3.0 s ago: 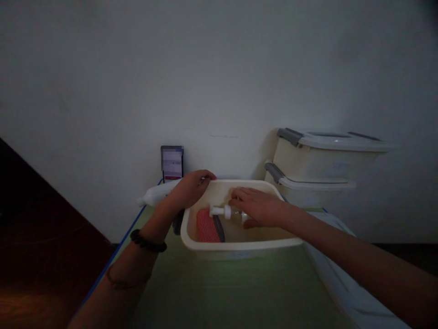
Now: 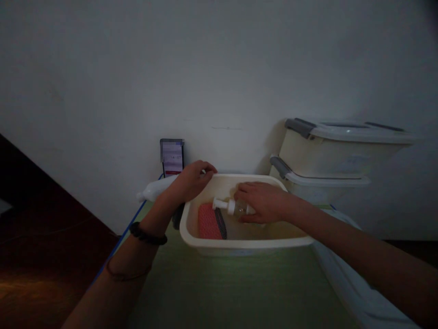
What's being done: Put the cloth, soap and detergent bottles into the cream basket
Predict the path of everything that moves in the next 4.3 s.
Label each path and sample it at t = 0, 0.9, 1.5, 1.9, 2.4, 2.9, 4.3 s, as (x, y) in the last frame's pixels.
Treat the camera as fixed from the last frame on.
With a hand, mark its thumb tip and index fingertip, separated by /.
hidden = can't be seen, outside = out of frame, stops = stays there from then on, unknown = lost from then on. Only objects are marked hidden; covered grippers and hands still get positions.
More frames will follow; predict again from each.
clear pump soap bottle: (245, 210) (245, 214) (248, 218) (249, 220) (250, 222) stops
white detergent bottle with teal label: (161, 188) (161, 188) (161, 188) (161, 188) (161, 188) hidden (185, 175)
left hand: (213, 173)/(216, 175) (213, 173)/(216, 175) (213, 172)/(216, 175) (213, 172)/(216, 176) (213, 172)/(216, 175) (206, 172)/(209, 172) (185, 188)/(180, 175)
right hand: (239, 220)/(237, 202) (240, 220)/(235, 202) (237, 222)/(244, 210) (238, 221)/(247, 212) (234, 216)/(243, 207) (246, 184)/(246, 191) (246, 190)/(243, 193)

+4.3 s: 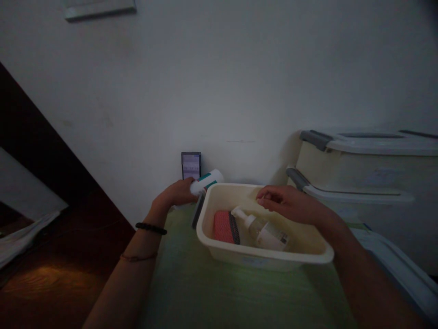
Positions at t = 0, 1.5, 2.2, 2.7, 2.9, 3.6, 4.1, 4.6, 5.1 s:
white detergent bottle with teal label: (202, 185) (288, 167) (261, 207) (268, 205) (260, 200) (262, 206) (268, 196) (279, 181) (256, 196)
left hand: (201, 197)/(198, 185) (229, 167)/(222, 176) (227, 168)/(224, 176) (255, 182)/(240, 184) (253, 179)/(230, 194) (254, 195)/(231, 207) (259, 194)/(234, 198) (257, 209)/(253, 188) (242, 224)/(242, 197)
right hand: (259, 202)/(257, 205) (328, 152)/(319, 155) (278, 244)/(257, 201) (256, 238)/(246, 190) (254, 228)/(248, 184) (260, 231)/(246, 189) (258, 222)/(255, 180) unknown

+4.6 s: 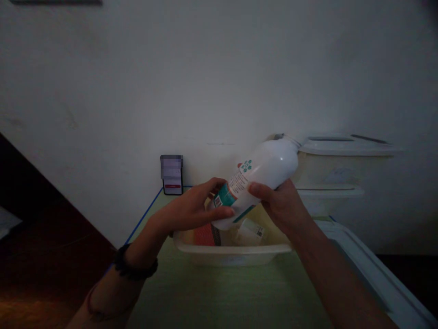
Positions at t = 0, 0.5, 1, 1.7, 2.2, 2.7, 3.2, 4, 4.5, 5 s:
white detergent bottle with teal label: (250, 183) (229, 199) (231, 203) (232, 208) (231, 214) (227, 212) (226, 212) (225, 214) (220, 212) (215, 214)
left hand: (232, 211)/(230, 191) (220, 227)/(222, 199) (220, 231)/(227, 198) (221, 239)/(226, 203) (222, 241)/(219, 213) (221, 238)/(214, 216) (223, 237)/(218, 209) (221, 236)/(226, 196) (218, 226)/(231, 195) (215, 226)/(226, 196)

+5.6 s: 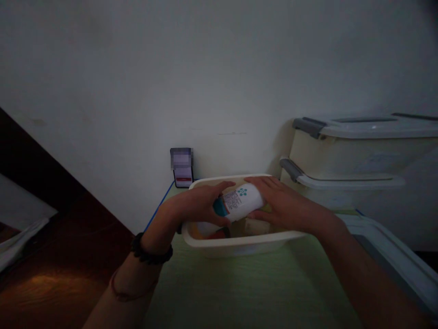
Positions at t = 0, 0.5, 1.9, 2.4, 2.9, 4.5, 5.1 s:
white detergent bottle with teal label: (230, 206) (228, 207) (236, 201) (239, 201) (236, 201) hidden (251, 202)
white lid with gray handle: (385, 270) (385, 270) (385, 270) (393, 275) (389, 275) (302, 201) (312, 198)
left hand: (229, 226)/(234, 184) (233, 225)/(232, 192) (234, 190)/(231, 184) stops
right hand: (252, 213)/(244, 182) (261, 197)/(242, 179) (273, 192)/(266, 172) (372, 247)/(363, 245) (365, 252)/(361, 245) (297, 182)/(294, 174) (296, 181)/(291, 174)

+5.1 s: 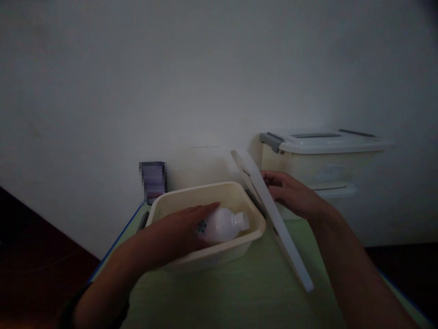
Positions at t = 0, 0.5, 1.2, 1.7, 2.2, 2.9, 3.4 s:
clear pump soap bottle: (223, 232) (223, 232) (223, 232) (226, 224) (228, 215) (195, 199) (202, 224)
white detergent bottle with teal label: (205, 228) (199, 217) (204, 218) (196, 211) stops
white lid with gray handle: (271, 216) (283, 216) (274, 217) (272, 218) (274, 220) (266, 221) (265, 221)
left hand: (213, 242)/(219, 206) (209, 229)/(211, 182) (209, 227)/(226, 194) (235, 228)/(243, 233) (228, 229)/(247, 202) (187, 204)/(186, 181) (206, 231)/(189, 220)
right hand: (261, 197)/(256, 190) (258, 191)/(255, 191) (251, 190)/(249, 190) (252, 191)/(249, 192) (250, 192)/(248, 193) (251, 194)/(249, 195) (251, 195)/(249, 196)

